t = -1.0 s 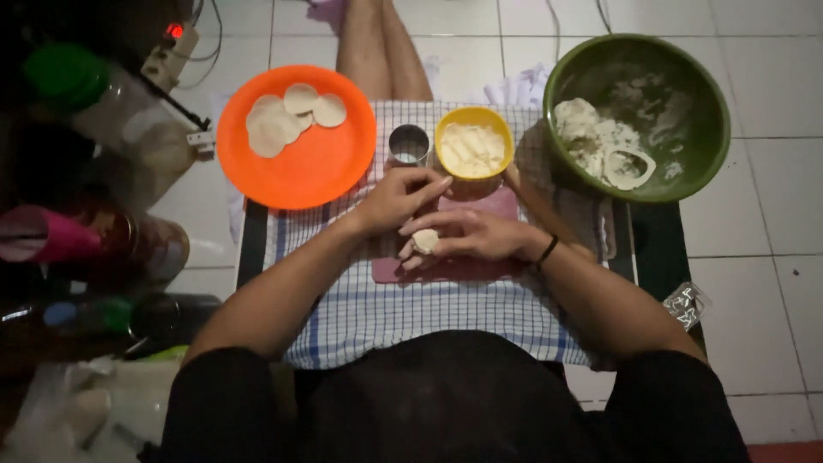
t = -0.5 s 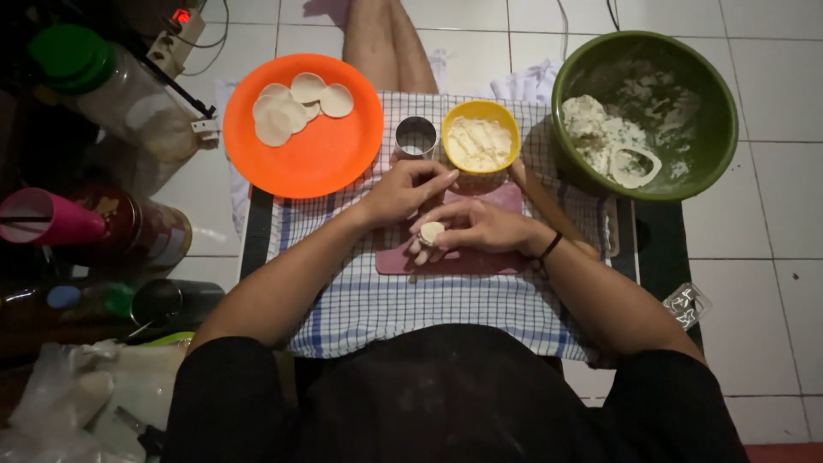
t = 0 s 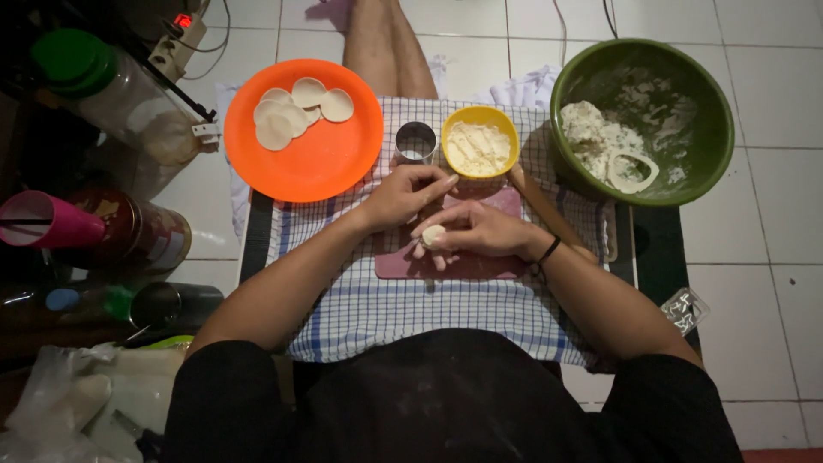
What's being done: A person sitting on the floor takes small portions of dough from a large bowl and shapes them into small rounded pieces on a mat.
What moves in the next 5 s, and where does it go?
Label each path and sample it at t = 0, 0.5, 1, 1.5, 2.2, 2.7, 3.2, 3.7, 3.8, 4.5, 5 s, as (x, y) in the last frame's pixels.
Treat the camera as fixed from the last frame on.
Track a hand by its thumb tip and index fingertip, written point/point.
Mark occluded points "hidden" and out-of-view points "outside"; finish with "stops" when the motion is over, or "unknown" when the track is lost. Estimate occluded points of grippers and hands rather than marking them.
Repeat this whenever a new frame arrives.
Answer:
small white dough piece: (432, 235) (435, 230) (442, 226) (439, 234) (434, 256) (430, 252) (445, 241) (437, 243) (440, 236) (436, 235) (434, 233)
right hand: (436, 239)/(413, 234) (436, 226)/(417, 233) (446, 216)/(426, 223) (442, 214)/(422, 228) (438, 248)/(423, 257) (434, 242)/(414, 247) (440, 264)/(419, 242) (436, 229)/(423, 236) (433, 248)/(425, 245) (434, 239)/(420, 248) (437, 250)/(409, 225)

